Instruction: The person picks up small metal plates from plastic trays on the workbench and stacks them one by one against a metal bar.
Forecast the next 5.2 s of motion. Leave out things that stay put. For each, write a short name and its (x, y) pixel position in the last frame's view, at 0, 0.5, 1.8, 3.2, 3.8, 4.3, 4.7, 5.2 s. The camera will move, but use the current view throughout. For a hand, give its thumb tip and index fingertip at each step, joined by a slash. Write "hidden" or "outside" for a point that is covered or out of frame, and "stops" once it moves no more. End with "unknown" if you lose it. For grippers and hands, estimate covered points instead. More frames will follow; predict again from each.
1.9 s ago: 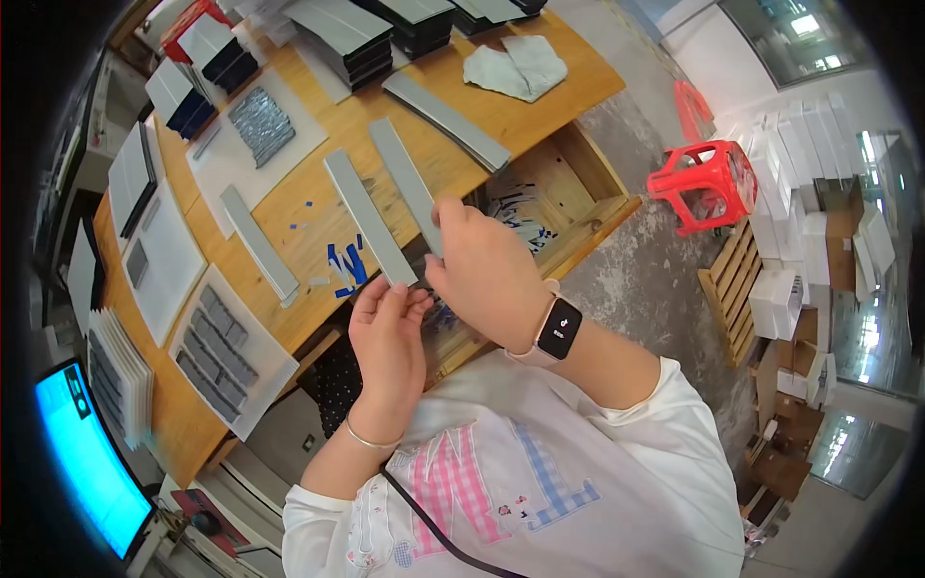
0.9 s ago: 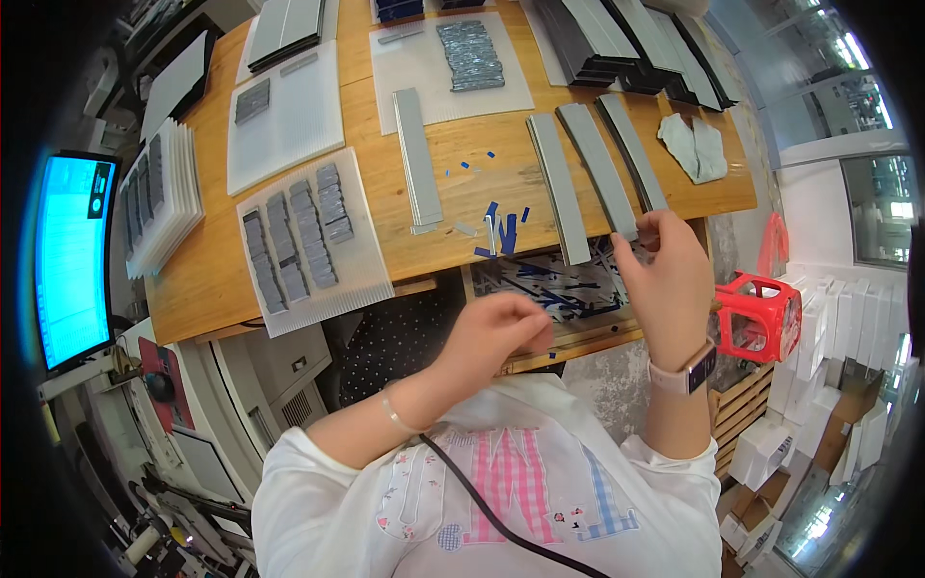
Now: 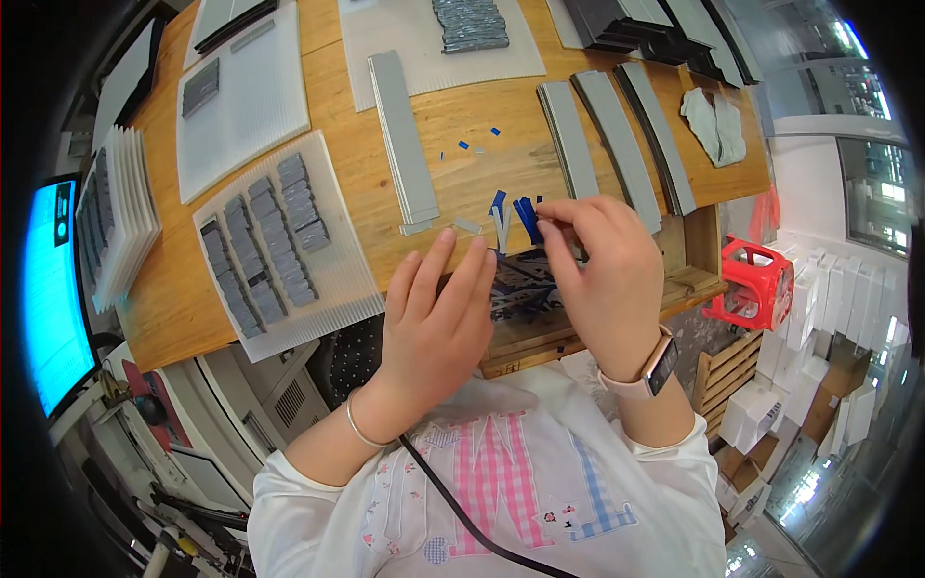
thin small grey plates: (502, 227) (502, 227) hidden hidden (495, 299) (495, 326) (487, 334) (452, 321)
left hand: (472, 304)/(485, 256) (479, 298)/(501, 252) (478, 283)/(489, 252) (443, 317)/(448, 308) (484, 304)/(490, 290) (495, 329)/(486, 302) (482, 343)/(479, 319) (453, 337)/(443, 309)
right hand: (553, 229)/(557, 217) (551, 231)/(556, 224) (563, 255)/(558, 233) (544, 254)/(533, 239) (526, 301)/(508, 290) (518, 320)/(506, 314) (509, 334)/(501, 326) (462, 327)/(463, 321)

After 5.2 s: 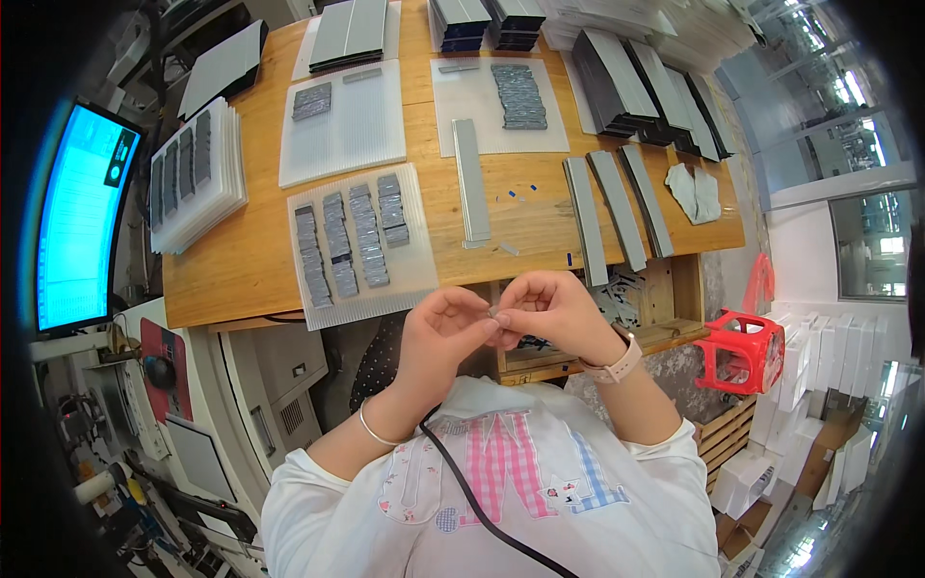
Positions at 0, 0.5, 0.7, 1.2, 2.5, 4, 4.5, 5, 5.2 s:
thin small grey plates: (493, 311) (471, 307) (461, 312) (448, 318) (446, 331) (402, 242) hidden hidden hidden
small grey metal plate: (509, 249) (509, 249) (509, 249) (505, 279) (450, 323) (404, 241) hidden hidden hidden
left hand: (492, 324)/(487, 303) (462, 314)/(462, 303) (449, 311)/(450, 300) (441, 317)/(441, 304) (437, 335)/(437, 326) (351, 334)/(363, 327) (363, 335)/(378, 330) (384, 341)/(399, 337) (386, 339)/(401, 335)
right hand: (501, 314)/(499, 314) (481, 315)/(477, 309) (507, 269)/(514, 248) (524, 289)/(515, 273) (478, 334)/(450, 317) (428, 251)/(416, 246) (492, 243)/(488, 234) (494, 260)/(488, 249) (492, 260)/(485, 249)

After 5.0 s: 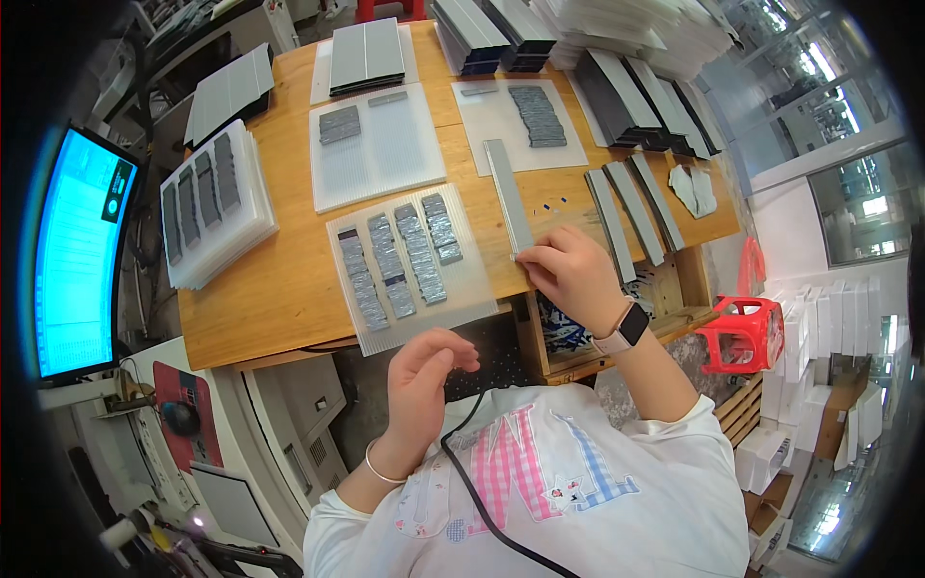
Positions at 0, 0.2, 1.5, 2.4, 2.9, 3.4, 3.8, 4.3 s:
stack of long grey metal strips: (509, 197) (509, 197) (509, 197) (504, 188) (510, 188) (537, 187) (559, 174) (549, 172)
right hand: (537, 268)/(532, 259) (535, 269)/(529, 258) (514, 277)/(518, 271) (503, 204)/(525, 177) (508, 199)/(529, 174) (540, 210)/(552, 176) (573, 196)/(579, 160) (571, 217)/(580, 175)

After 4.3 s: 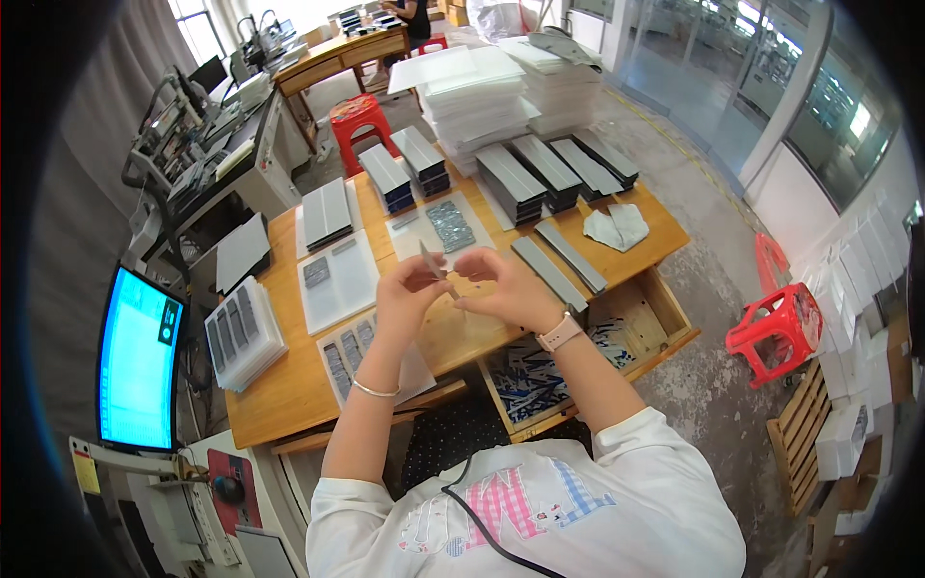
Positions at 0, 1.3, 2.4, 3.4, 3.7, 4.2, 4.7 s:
stack of long grey metal strips: (438, 272) (561, 247) (570, 252) (456, 285) (451, 290) (447, 290) (423, 283)
left hand: (450, 286)/(442, 258) (452, 335)/(446, 315) (462, 326)/(460, 309) (456, 295)/(452, 266) (453, 300)/(450, 271) (453, 303)/(452, 273) (437, 297)/(442, 266)
right hand: (461, 299)/(462, 265) (577, 264)/(580, 253) (583, 258)/(587, 247) (458, 310)/(471, 302) (455, 310)/(462, 303) (452, 311)/(460, 306) (462, 303)/(467, 279)

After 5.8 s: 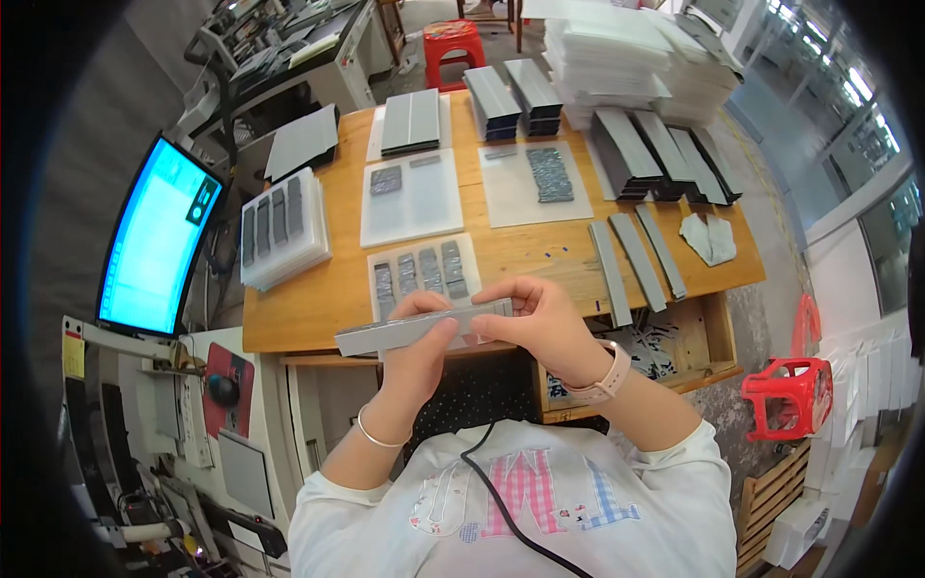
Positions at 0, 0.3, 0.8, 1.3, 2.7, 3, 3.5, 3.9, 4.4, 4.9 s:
stack of long grey metal strips: (425, 327) (382, 346) (362, 366) (369, 367) (365, 356) (356, 358) (360, 361) (393, 363) (430, 365) (440, 364)
small stack of dark metal plates: hidden hidden hidden hidden (459, 337) (468, 299) (461, 299) stops
left hand: (451, 324)/(446, 314) (415, 341)/(403, 338) (413, 365)/(409, 348) (421, 371)/(415, 352) (411, 363)/(405, 341) (400, 360)/(393, 339) (406, 360)/(398, 342) (449, 370)/(444, 347) (484, 375)/(484, 353) (496, 373)/(495, 349)
right hand: (479, 323)/(474, 300) (455, 340)/(456, 321) (432, 367)/(432, 346) (446, 375)/(443, 351) (460, 347)/(463, 332) (479, 307)/(473, 293) (479, 306)/(472, 289) (469, 373)/(466, 346) (503, 377)/(506, 352) (514, 376)/(516, 356)

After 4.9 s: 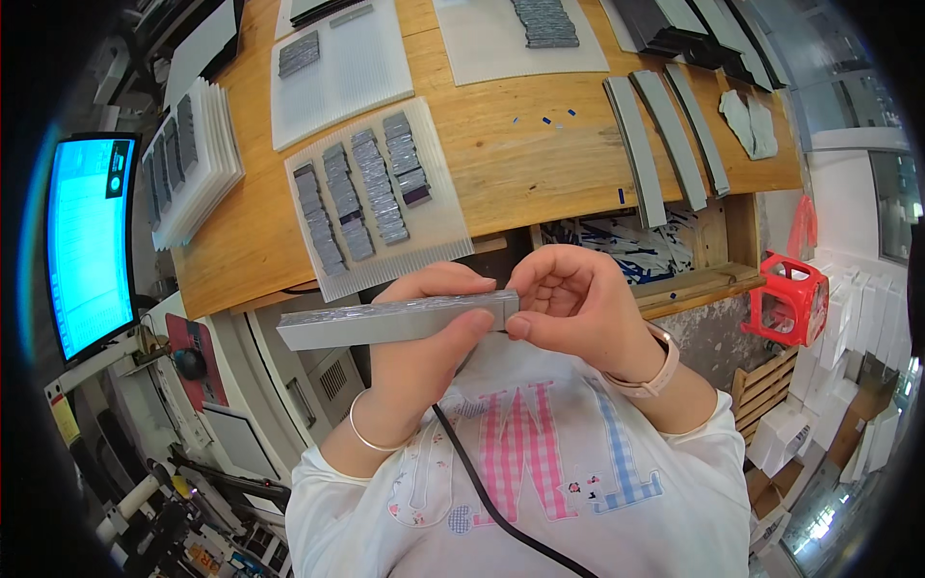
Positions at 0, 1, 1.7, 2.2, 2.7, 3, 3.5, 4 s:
stack of long grey metal strips: (399, 319) (329, 338) (313, 330) (330, 329) (338, 332) (339, 326) (331, 326) (319, 333)
small stack of grey metal plates: hidden (443, 219) (419, 204) stops
left hand: (485, 319)/(479, 283) (407, 326)/(393, 296) (381, 319)/(369, 288) (402, 324)/(383, 292) (400, 336)/(389, 301) (397, 331)/(387, 295) (397, 314)/(380, 283) (395, 287)/(370, 246)
right hand: (513, 327)/(513, 292) (462, 230)/(458, 212) (446, 212)/(433, 182) (418, 329)/(411, 296) (421, 344)/(420, 312) (420, 338)/(422, 308) (414, 323)/(410, 289) (419, 300)/(380, 252)

